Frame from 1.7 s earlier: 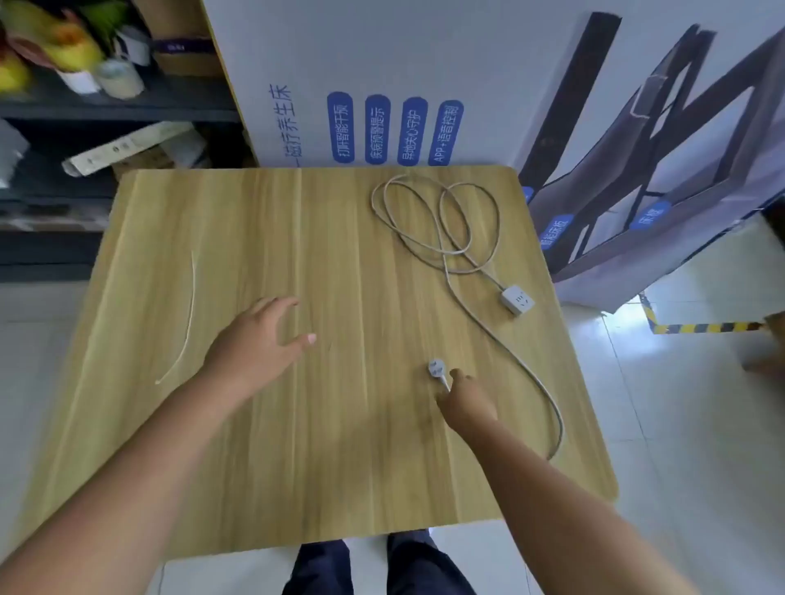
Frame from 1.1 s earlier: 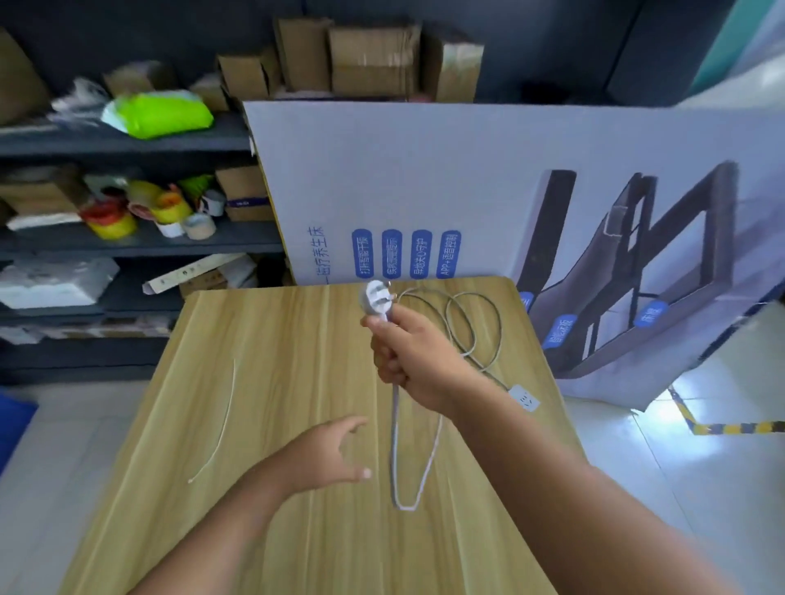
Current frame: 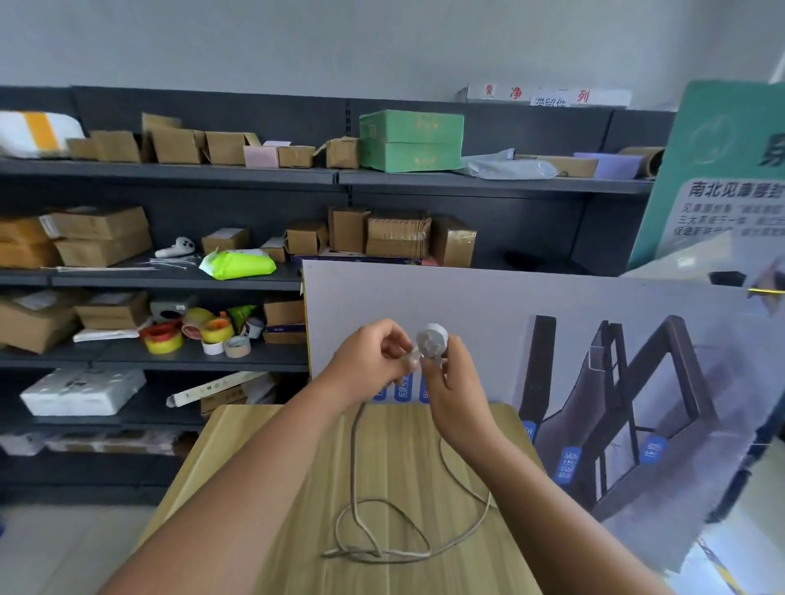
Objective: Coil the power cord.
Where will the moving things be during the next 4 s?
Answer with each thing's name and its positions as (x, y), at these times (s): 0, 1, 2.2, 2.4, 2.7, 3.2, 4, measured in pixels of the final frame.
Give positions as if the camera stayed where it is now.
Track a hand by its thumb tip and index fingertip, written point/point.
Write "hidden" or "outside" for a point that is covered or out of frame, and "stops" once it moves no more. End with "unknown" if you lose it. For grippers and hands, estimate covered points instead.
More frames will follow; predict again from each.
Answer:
grey power cord with plug and socket: (392, 515) (477, 467) (510, 369) (469, 380) (435, 399) (475, 390) (509, 377)
left hand: (416, 360)/(409, 352) (363, 391)/(379, 393) (393, 441)/(403, 440) (409, 416)/(410, 417) (425, 355)/(394, 333) (409, 280)/(421, 278) (408, 348)/(417, 358)
right hand: (424, 354)/(419, 358) (473, 338)/(461, 352) (488, 280)/(498, 315) (444, 331)/(450, 356) (397, 367)/(411, 382) (442, 355)/(444, 372) (500, 306)/(506, 331)

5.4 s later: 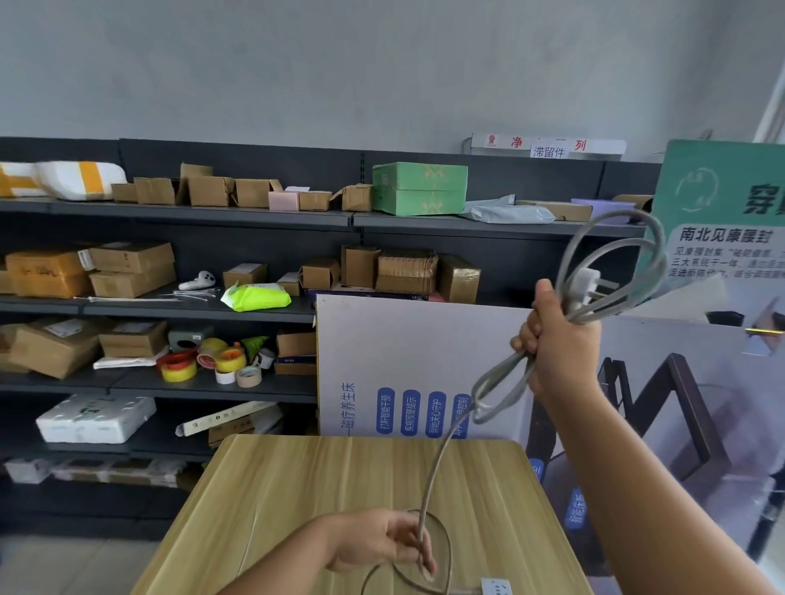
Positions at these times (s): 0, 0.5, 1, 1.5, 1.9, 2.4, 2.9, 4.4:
grey power cord with plug and socket: (546, 337) (467, 412) (501, 388) (483, 407) (465, 410) (517, 360) (503, 404) (508, 405)
left hand: (422, 553)/(434, 550) (451, 369)/(431, 354) (418, 388)/(409, 392) (425, 376)/(431, 364) (459, 368)/(429, 392) (449, 526)/(460, 520) (391, 438)/(369, 399) (407, 352)/(402, 357)
right hand: (540, 284)/(545, 309) (444, 364)/(437, 393) (479, 353)/(489, 365) (456, 381)/(461, 395) (446, 380)/(446, 397) (491, 317)/(498, 341) (473, 373)/(482, 384) (472, 382)/(477, 385)

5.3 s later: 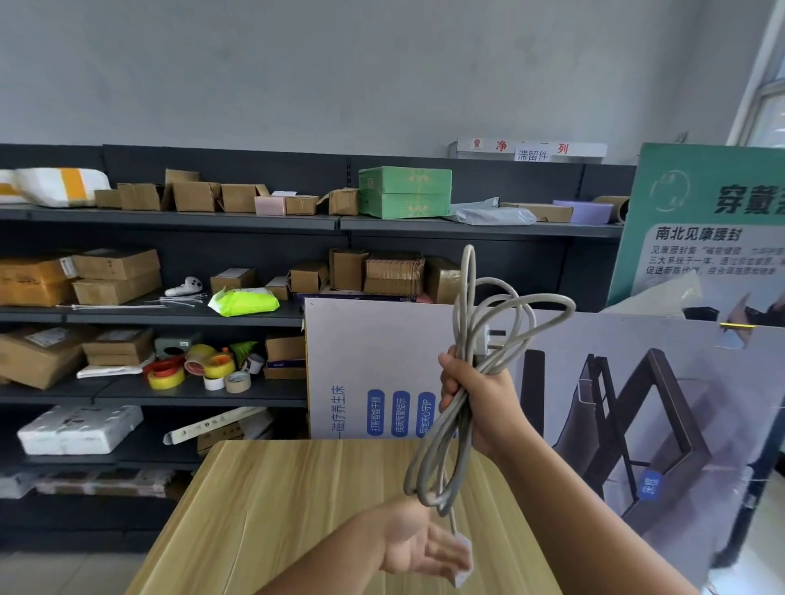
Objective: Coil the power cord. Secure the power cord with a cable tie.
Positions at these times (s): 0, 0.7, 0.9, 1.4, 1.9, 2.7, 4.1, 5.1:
grey power cord with plug and socket: (469, 380) (463, 402) (452, 406) (457, 408) (426, 448) (129, 502) (324, 453) (405, 441)
white cable tie: (242, 542) (242, 542) (242, 542) (242, 542) (242, 542) (203, 551) (380, 498) (418, 473)
left hand: (449, 488)/(461, 530) (443, 397)/(450, 356) (434, 382)/(443, 369) (485, 432)/(454, 387) (435, 473)/(453, 444) (155, 498)/(149, 508) (349, 472)/(345, 464) (438, 464)/(439, 453)
right hand: (439, 360)/(450, 368) (448, 378)/(439, 383) (436, 377)/(424, 376) (440, 378)/(445, 394) (406, 438)/(406, 429) (206, 562)/(200, 564) (346, 452)/(334, 451) (415, 430)/(411, 433)

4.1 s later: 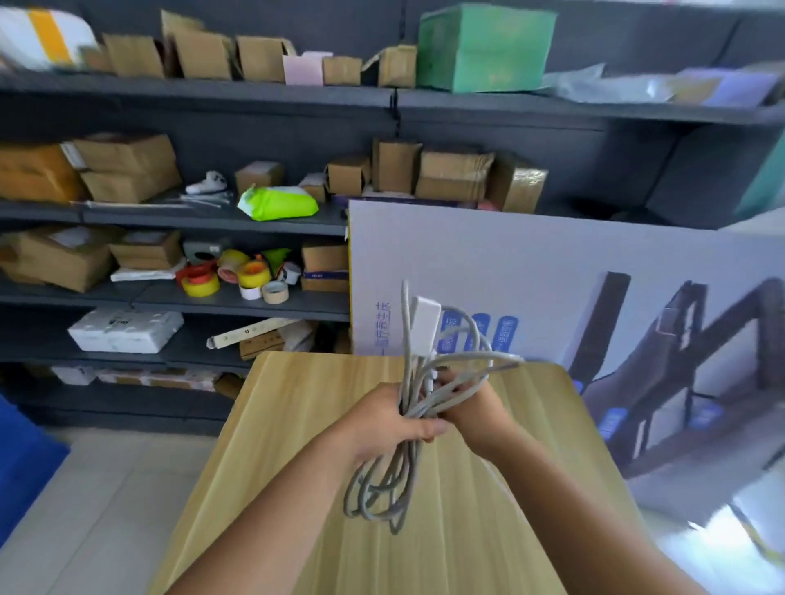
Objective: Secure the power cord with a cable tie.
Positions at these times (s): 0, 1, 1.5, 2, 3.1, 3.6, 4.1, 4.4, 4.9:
grey power cord with plug and socket: (411, 405) (536, 409) (508, 370) (491, 374) (460, 358) (439, 349) (459, 362) (458, 363) (460, 371)
white cable tie: (488, 466) (569, 461) (630, 456) (580, 428) (509, 358) (509, 348) (505, 357) (503, 360) (505, 372)
left hand: (443, 429)/(441, 422) (583, 443)/(588, 430) (505, 373)/(523, 360) (478, 361)/(495, 362) (500, 366)/(500, 339) (478, 347)/(479, 326) (500, 362)/(496, 330) (503, 364)/(499, 334) (500, 365)/(503, 343)
right hand: (433, 401)/(419, 399) (555, 399)/(557, 406) (492, 396)/(480, 369) (475, 398)/(485, 389) (541, 405)/(533, 407) (576, 344)/(545, 334) (506, 360)/(528, 352) (503, 363)/(525, 355) (511, 381)/(521, 376)

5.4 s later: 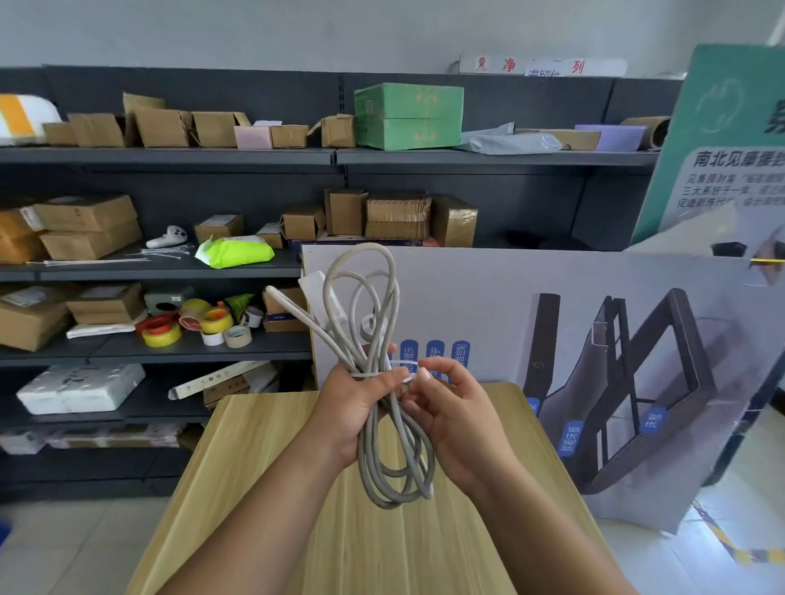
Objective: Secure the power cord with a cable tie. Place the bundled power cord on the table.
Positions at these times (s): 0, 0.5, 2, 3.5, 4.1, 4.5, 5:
grey power cord with plug and socket: (374, 378) (381, 375) (381, 379) (417, 443) (387, 514) (398, 592) outside
white cable tie: (406, 369) (414, 366) (452, 374) (431, 431) (393, 492) (403, 571) outside
left hand: (405, 370)/(400, 348) (415, 373)/(405, 362) (402, 379)/(403, 366) (348, 404)/(354, 383) (324, 487)/(332, 486) (340, 563)/(344, 578) outside
right hand: (417, 371)/(416, 366) (427, 377)/(433, 390) (460, 364)/(452, 380) (496, 424)/(478, 421) (457, 491)/(447, 488) (456, 578)/(457, 568) outside/(468, 589)

